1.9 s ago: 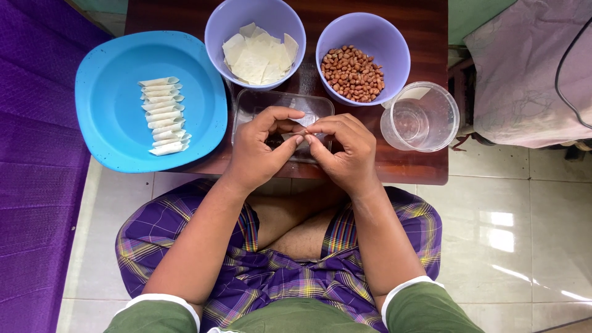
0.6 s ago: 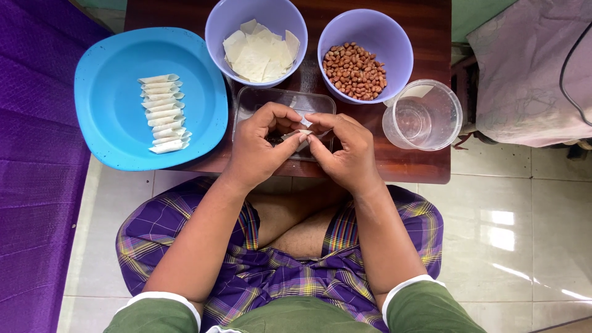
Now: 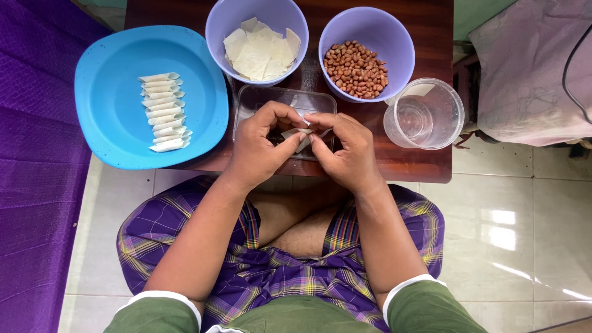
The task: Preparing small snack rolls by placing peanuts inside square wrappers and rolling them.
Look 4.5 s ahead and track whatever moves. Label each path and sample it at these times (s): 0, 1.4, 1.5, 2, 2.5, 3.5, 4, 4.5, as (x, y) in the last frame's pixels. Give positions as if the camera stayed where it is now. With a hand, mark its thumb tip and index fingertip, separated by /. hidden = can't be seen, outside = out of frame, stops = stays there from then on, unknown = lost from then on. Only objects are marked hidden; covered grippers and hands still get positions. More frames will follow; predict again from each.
right hand: (307, 132)/(304, 117) (301, 137)/(302, 117) (300, 137)/(301, 118) (303, 134)/(304, 120) (305, 133)/(307, 118) (313, 127)/(318, 113) stops

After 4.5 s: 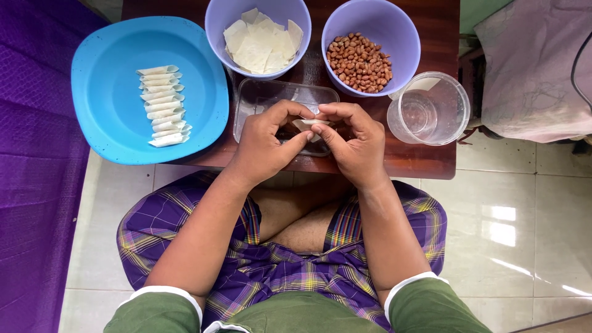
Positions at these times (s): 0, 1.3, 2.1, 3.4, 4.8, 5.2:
left hand: (311, 135)/(313, 117) (309, 125)/(308, 106) (309, 129)/(304, 110) (305, 131)/(307, 112) (314, 130)/(309, 113) (311, 130)/(308, 117)
right hand: (311, 124)/(320, 109) (307, 127)/(314, 115) (309, 127)/(312, 110) (306, 128)/(311, 107) (311, 127)/(314, 112) (314, 138)/(314, 119)

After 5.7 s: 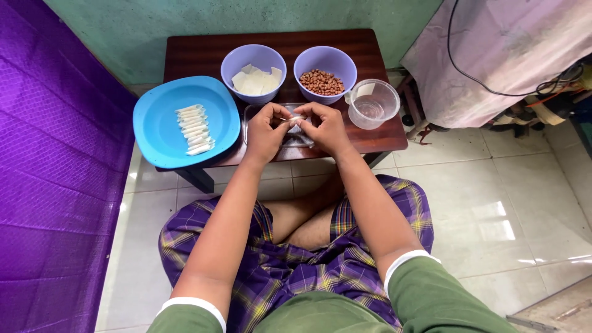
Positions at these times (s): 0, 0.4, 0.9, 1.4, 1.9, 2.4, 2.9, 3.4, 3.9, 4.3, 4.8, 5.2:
left hand: (294, 124)/(289, 117) (294, 123)/(290, 117) (295, 120)/(289, 114) (292, 119)/(284, 112) (292, 121)/(288, 114) (291, 122)/(289, 116) (291, 121)/(289, 119) (291, 120)/(287, 117) (286, 114)/(287, 112) (285, 116)/(287, 110) (294, 123)/(293, 112) (294, 119)/(291, 109)

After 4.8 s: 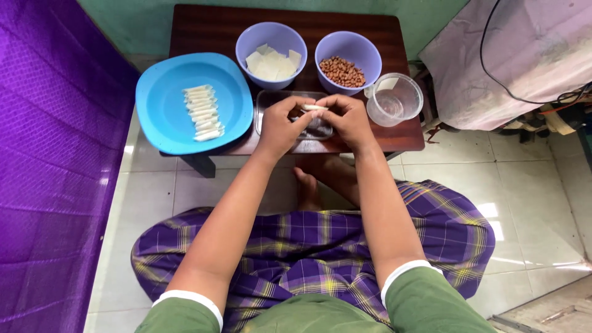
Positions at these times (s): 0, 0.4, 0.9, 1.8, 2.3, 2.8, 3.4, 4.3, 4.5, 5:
small white pastry wrapper roll: (314, 107) (313, 104) (316, 105) (314, 110) (316, 104) (308, 110) (262, 117) (277, 133) (282, 138) (286, 142)
left hand: (315, 116)/(315, 103) (316, 111)/(313, 100) (313, 112)/(313, 105) (314, 111)/(314, 103) (312, 101)/(313, 93) (297, 112)/(294, 92) (265, 125)/(261, 108) (282, 140)/(278, 124) (285, 144)/(283, 124) (286, 142)/(284, 133)
right hand: (315, 115)/(316, 106) (314, 113)/(315, 104) (315, 113)/(316, 105) (312, 119)/(313, 110) (313, 114)/(315, 109) (311, 114)/(312, 110) (267, 119)/(268, 116) (281, 135)/(282, 131) (286, 141)/(286, 135) (287, 146)/(290, 139)

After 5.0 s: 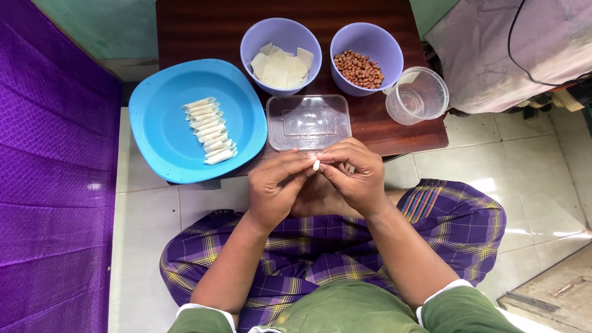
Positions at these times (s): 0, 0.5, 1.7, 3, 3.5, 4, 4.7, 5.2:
small white pastry wrapper roll: (316, 165) (310, 171) (294, 168) (299, 176) (300, 178) (297, 177) (288, 171) (293, 170)
left hand: (318, 167)/(317, 159) (312, 170)/(309, 165) (296, 168)/(295, 162) (299, 171)/(299, 168) (300, 172)/(298, 167) (302, 173)/(297, 169) (289, 176)/(289, 172) (297, 175)/(299, 167)
right hand: (315, 165)/(318, 159) (309, 169)/(312, 167) (296, 175)/(300, 154) (291, 184)/(291, 167) (292, 178)/(293, 171) (293, 180)/(292, 176) (298, 183)/(302, 166) (304, 172)/(302, 172)

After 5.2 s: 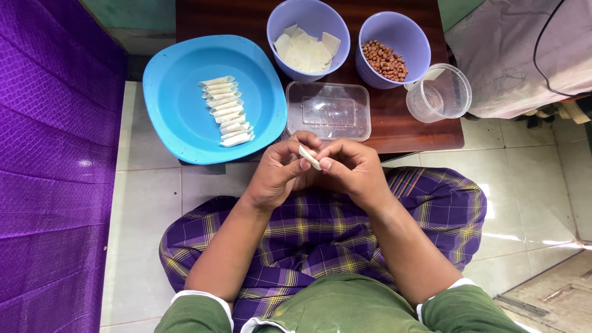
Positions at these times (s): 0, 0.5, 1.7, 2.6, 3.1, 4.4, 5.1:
small white pastry wrapper roll: (310, 158) (315, 156) (316, 160) (314, 158) (310, 164) (347, 202) (333, 183)
left hand: (315, 163)/(317, 156) (318, 159)/(322, 149) (311, 162)/(314, 140) (312, 164)/(307, 138) (314, 170)/(311, 153) (344, 207)/(346, 187) (332, 186)/(322, 167)
right hand: (319, 162)/(317, 162) (322, 158)/(319, 162) (314, 164)/(317, 149) (314, 170)/(317, 150) (318, 165)/(320, 165) (352, 199)/(355, 196) (340, 195)/(348, 187)

